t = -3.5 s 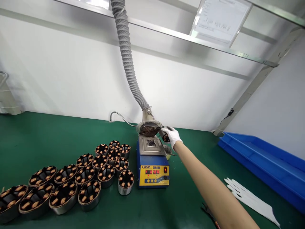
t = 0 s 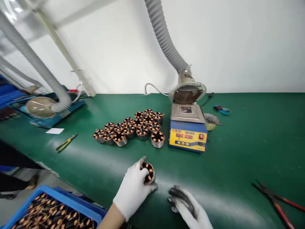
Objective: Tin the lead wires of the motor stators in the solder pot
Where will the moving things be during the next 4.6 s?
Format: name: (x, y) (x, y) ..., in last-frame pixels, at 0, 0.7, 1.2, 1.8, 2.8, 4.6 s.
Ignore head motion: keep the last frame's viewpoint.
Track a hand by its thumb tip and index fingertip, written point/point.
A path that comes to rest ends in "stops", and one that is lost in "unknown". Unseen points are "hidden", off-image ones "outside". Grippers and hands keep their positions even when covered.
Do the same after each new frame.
copper-wound motor stator: (147, 174) (169, 203) (164, 194) (165, 196) outside outside
red-handled cutting pliers: (278, 202) (278, 202) (278, 202) (278, 202) (278, 202) outside
left hand: (150, 182)/(150, 174) (172, 210)/(174, 193) (163, 196)/(166, 184) (169, 199)/(169, 188) (169, 218)/(194, 227) outside

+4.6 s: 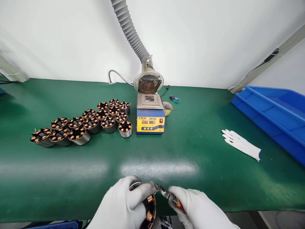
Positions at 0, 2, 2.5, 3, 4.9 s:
copper-wound motor stator: (145, 207) (150, 218) (153, 218) (154, 216) (153, 177)
red-handled cutting pliers: (173, 199) hidden hidden (181, 205) (201, 157)
left hand: (144, 208)/(149, 202) (147, 223)/(152, 216) (152, 225)/(161, 218) (157, 222)/(165, 210) (146, 198)/(144, 160)

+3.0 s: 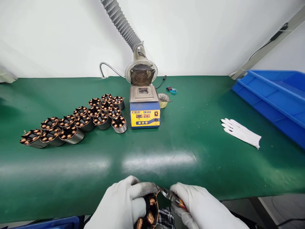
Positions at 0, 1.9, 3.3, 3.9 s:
copper-wound motor stator: (147, 211) (147, 171) (141, 178) (137, 180)
red-handled cutting pliers: (174, 198) (198, 149) stops
left hand: (150, 217)/(158, 205) (141, 193)/(139, 155) (110, 152)/(114, 152) (126, 161)/(127, 161)
right hand: (181, 204)/(172, 200) (152, 158)/(135, 162) (131, 194)/(137, 160) (126, 191)/(141, 162)

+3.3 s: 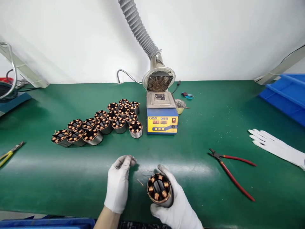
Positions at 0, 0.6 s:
left hand: (131, 158)/(133, 158) (146, 170)/(145, 169)
right hand: (151, 206)/(154, 169) (143, 201)/(158, 171)

